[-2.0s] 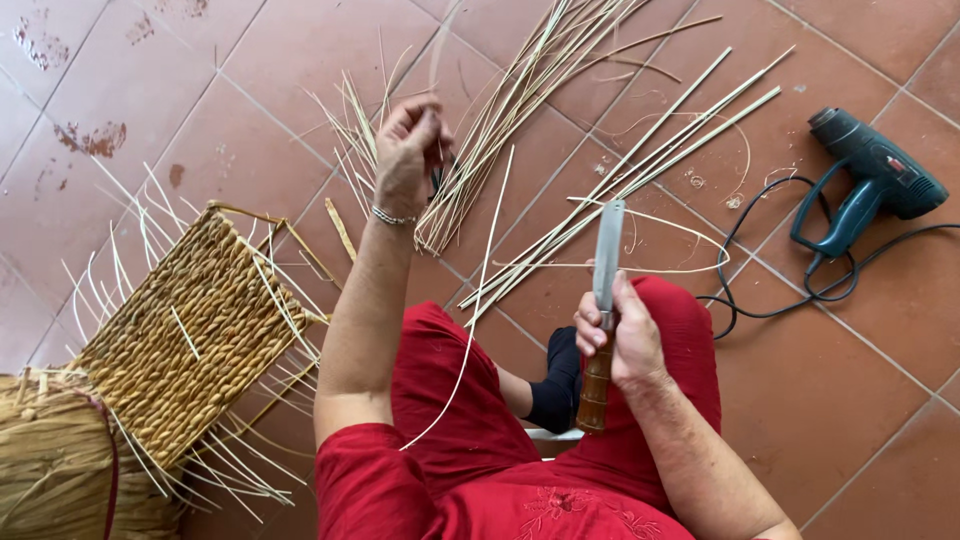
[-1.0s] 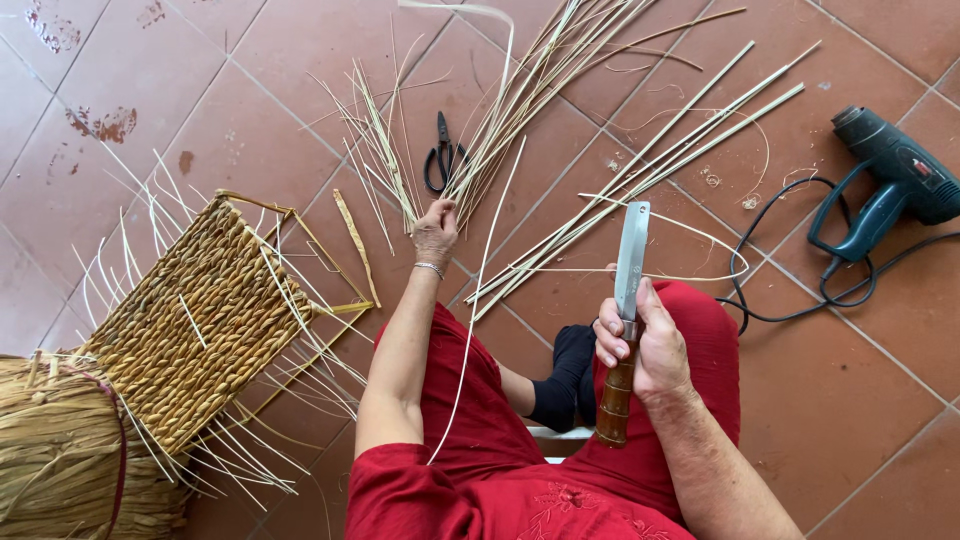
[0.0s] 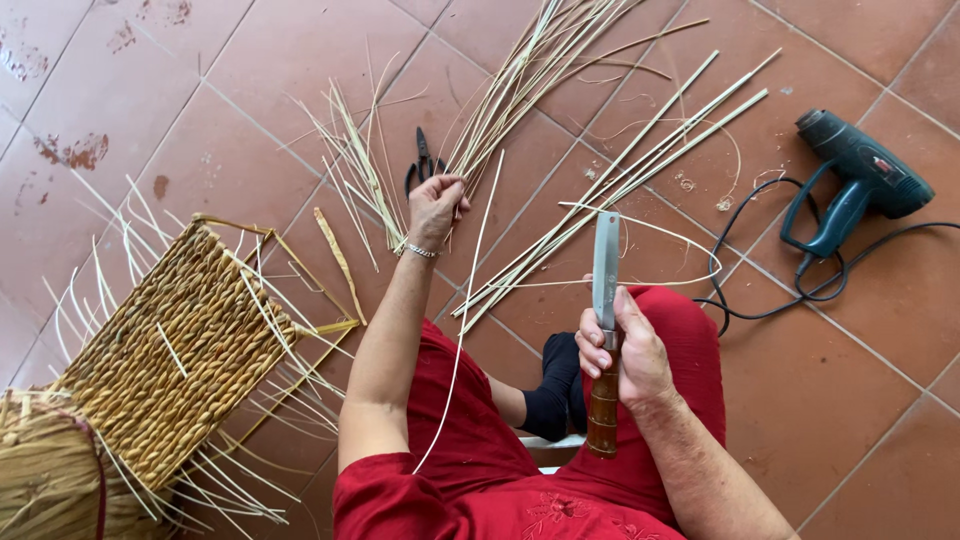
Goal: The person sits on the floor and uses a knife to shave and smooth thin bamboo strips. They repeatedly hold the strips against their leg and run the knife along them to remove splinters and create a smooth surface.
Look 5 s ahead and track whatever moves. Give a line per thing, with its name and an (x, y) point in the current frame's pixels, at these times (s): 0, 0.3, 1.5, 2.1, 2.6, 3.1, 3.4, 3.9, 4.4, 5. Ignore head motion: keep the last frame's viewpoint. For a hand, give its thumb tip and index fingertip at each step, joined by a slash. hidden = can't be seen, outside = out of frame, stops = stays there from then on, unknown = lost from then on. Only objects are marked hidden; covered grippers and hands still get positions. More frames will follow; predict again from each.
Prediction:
knife with wooden handle: (605, 330) (609, 328) (615, 308) (640, 318) (606, 430) (577, 414) (618, 384) (661, 353) (808, 293) (664, 378)
thin flexible bamboo strip: (462, 105) (440, 59) hidden hidden hidden hidden hidden hidden hidden hidden
long thin bamboo strip: (463, 318) (463, 318) (483, 307) (431, 339) (530, 369) (569, 384) (620, 345) (611, 350) (514, 314) outside
left hand: (459, 181)/(463, 180) (435, 130)/(438, 126) (491, 318)/(484, 312) (460, 274)/(468, 269) (511, 359)/(515, 353) (511, 409)/(509, 405) (496, 416)/(496, 413) (457, 426)/(456, 427) (415, 418)/(417, 415) (89, 310)/(92, 302)
right hand: (628, 289)/(587, 281) (630, 288)/(591, 279) (641, 270)/(608, 268) (656, 280)/(631, 272) (598, 402)/(566, 350) (572, 412)/(557, 377) (609, 377)/(599, 344) (659, 345)/(654, 314) (811, 280)/(800, 246) (664, 369)/(625, 309)

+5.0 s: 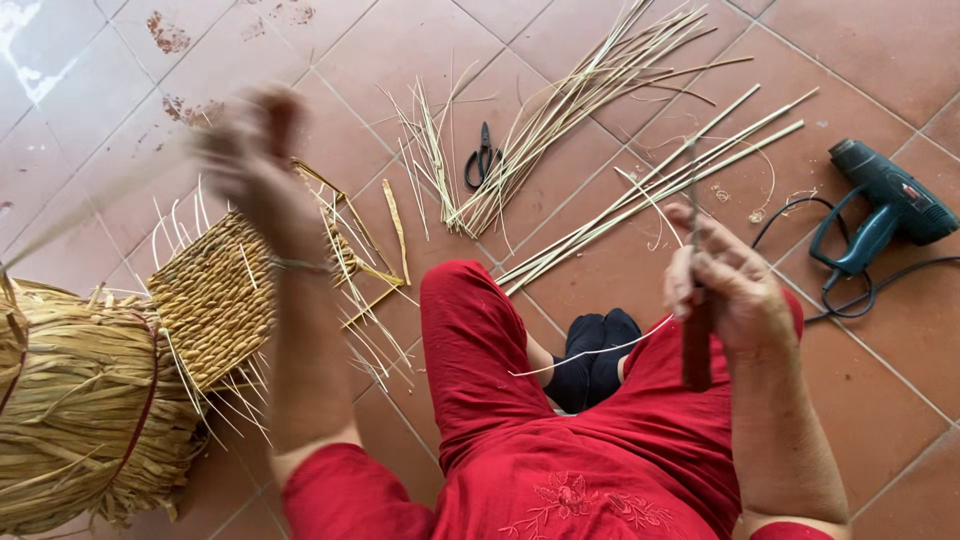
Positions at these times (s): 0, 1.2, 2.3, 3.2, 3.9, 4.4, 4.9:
knife with wooden handle: (696, 273) (577, 323) (702, 252) (689, 261) (627, 257) (650, 260) (587, 291)
long thin bamboo strip: (113, 192) (609, 275) (602, 271) (473, 137) (586, 218) (586, 226) (584, 247)
left hand: (249, 124)/(251, 121) (551, 312)/(550, 305) (449, 346)/(454, 344) (427, 205)/(428, 203) (536, 260)/(548, 257) (510, 280)/(513, 271) (531, 293)/(526, 285)
right hand: (698, 258)/(667, 215) (576, 313)/(566, 296) (707, 238)/(705, 227) (706, 229)/(677, 213) (632, 234)/(606, 206) (646, 239)/(625, 204) (578, 278)/(568, 259)

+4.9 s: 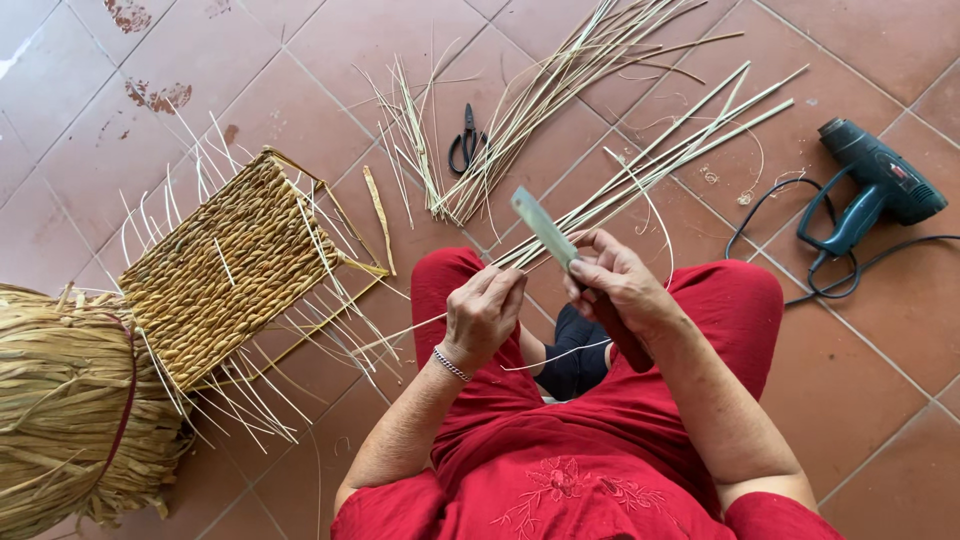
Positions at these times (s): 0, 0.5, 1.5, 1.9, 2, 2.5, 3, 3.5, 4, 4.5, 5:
knife with wooden handle: (581, 278) (606, 259) (557, 286) (560, 285) (560, 286) (595, 260) (562, 290) (658, 220) (633, 244) (599, 249) (591, 265)
long thin bamboo strip: (578, 233) (578, 225) (566, 230) (574, 228) (573, 231) (571, 221) (568, 231) (568, 236) (528, 247) (534, 241) (514, 285)
left hand: (523, 281)/(518, 273) (515, 283)/(515, 275) (523, 303)/(525, 281) (519, 302)/(519, 285) (518, 303)/(520, 286) (505, 305)/(504, 295) (508, 297)/(506, 288) (479, 303)/(482, 299) (439, 306)/(442, 298) (437, 314)/(444, 298) (483, 308)/(489, 304)
right hand: (572, 264)/(561, 246) (598, 250)/(586, 221) (553, 280)/(544, 248) (556, 280)/(568, 245) (558, 280)/(568, 242) (591, 251)/(582, 219) (548, 297)/(544, 242) (655, 205)/(660, 174) (645, 212)/(604, 199) (594, 233)/(578, 211) (588, 247)/(583, 240)

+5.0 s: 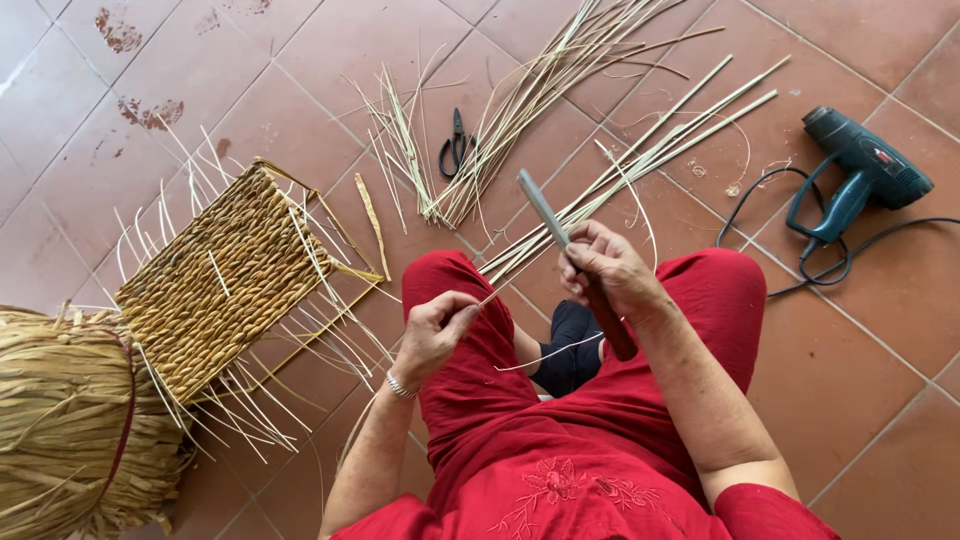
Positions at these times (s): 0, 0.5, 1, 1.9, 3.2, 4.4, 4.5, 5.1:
knife with wooden handle: (576, 262) (630, 223) (743, 187) (673, 219) (681, 133) (655, 118) (657, 113) (684, 106)
long thin bamboo strip: (502, 285) (500, 300) (462, 227) (550, 73) hidden hidden hidden hidden
curved thin bamboo strip: (655, 262) (655, 262) (655, 262) (649, 243) hidden hidden hidden hidden
bundle of thin bamboo strips: (525, 99) (525, 99) (525, 99) (525, 99) (525, 99) (506, 76) (505, 73) (503, 56)
left hand: (473, 309)/(479, 305) (421, 362)/(426, 358) (396, 240)/(406, 231) (536, 125)/(542, 121) (366, 123)/(372, 121) (481, 138)/(475, 129) (488, 147)/(471, 121) (465, 157)/(462, 142)
right hand: (573, 245)/(568, 238) (630, 206)/(630, 200) (767, 149)/(750, 142) (651, 227)/(648, 230) (689, 75)/(663, 84) (649, 99)/(647, 93) (650, 98)/(652, 91) (674, 104)/(680, 87)

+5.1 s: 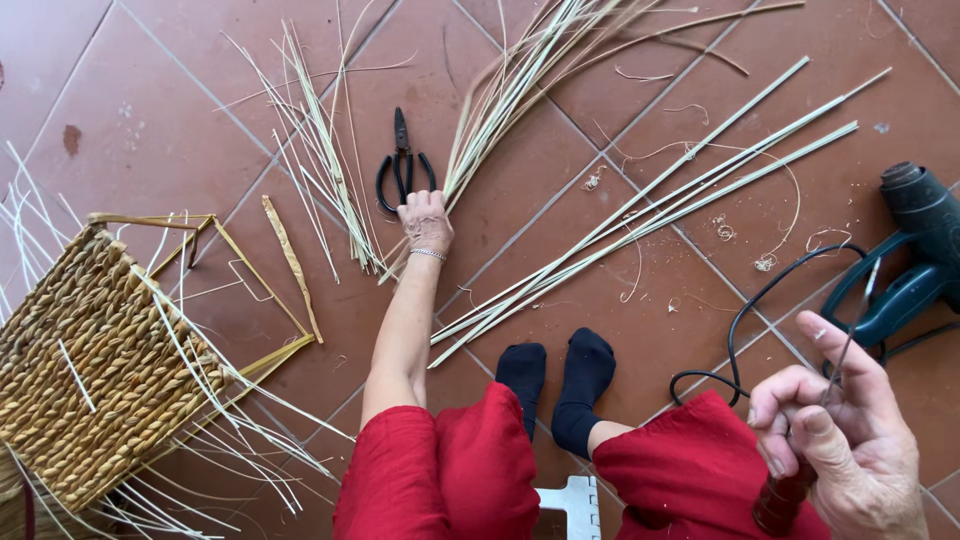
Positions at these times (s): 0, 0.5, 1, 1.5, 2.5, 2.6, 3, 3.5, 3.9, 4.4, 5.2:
knife with wooden handle: (823, 405) (820, 407) (822, 392) (820, 389) (837, 389) (844, 419) outside outside outside outside outside
bundle of thin bamboo strips: (502, 98) (572, 127) stops
bunch of thick bamboo strips: (645, 225) (645, 225) (669, 214) (676, 208) (714, 402) stops
thick bamboo strip: hidden hidden (697, 191) (695, 190) (495, 278) (506, 283) (432, 410) (416, 529) outside outside outside
left hand: (445, 211)/(440, 193) (512, 240)/(501, 222) (535, 271)/(535, 266) (546, 274)/(549, 265) (470, 286)/(466, 284) (427, 312)/(418, 307) (273, 487)/(274, 475) outside/(586, 504) outside outside outside
right hand: (810, 412)/(813, 331) (803, 408)/(822, 322) (802, 393)/(820, 309) (797, 386)/(813, 305) (895, 357)/(847, 309) (916, 413)/(861, 336) outside outside outside outside outside

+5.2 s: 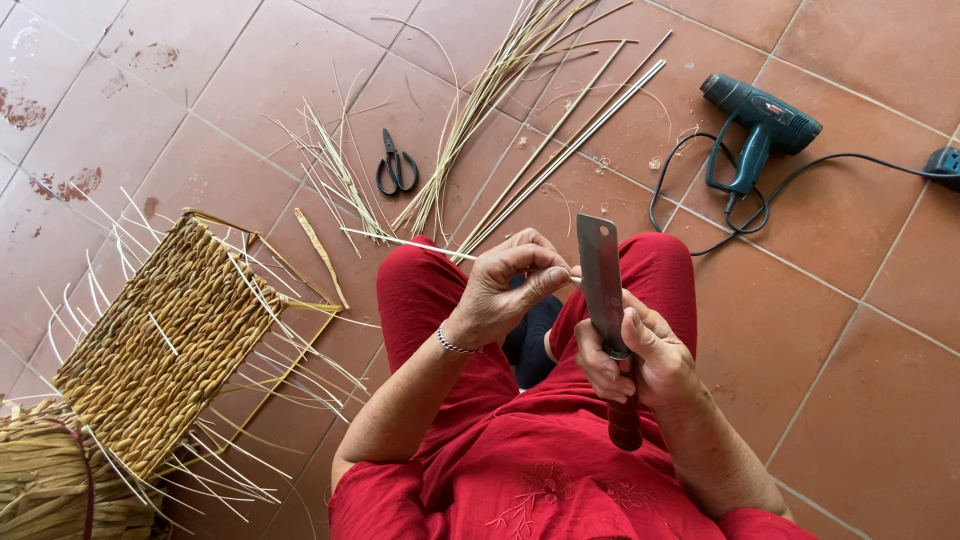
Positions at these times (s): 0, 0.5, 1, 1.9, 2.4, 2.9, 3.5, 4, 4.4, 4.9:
knife with wooden handle: (610, 333) (610, 336) (610, 332) (644, 340) (699, 340) (647, 348) (697, 334) (630, 348) (689, 340) (638, 336)
thick bamboo strip: (465, 256) (466, 255) (472, 255) (495, 278) (567, 281) (592, 302) (649, 292) (668, 320) (692, 304) (695, 306)
left hand: (564, 279)/(568, 274) (567, 280)/(572, 279) (580, 286)/(578, 279) (591, 297)/(586, 296) (578, 290)/(577, 290) (595, 307)/(589, 304) (569, 290)/(568, 289) (599, 309)/(599, 300) (554, 282)/(550, 282) (592, 293)/(585, 293)
right hand: (639, 309)/(576, 272) (637, 311)/(579, 277) (637, 313)/(590, 282) (678, 315)/(604, 282) (735, 318)/(661, 290) (685, 327)/(613, 293) (741, 320)/(661, 280) (664, 319)/(614, 297) (733, 323)/(650, 279) (675, 306)/(614, 285)

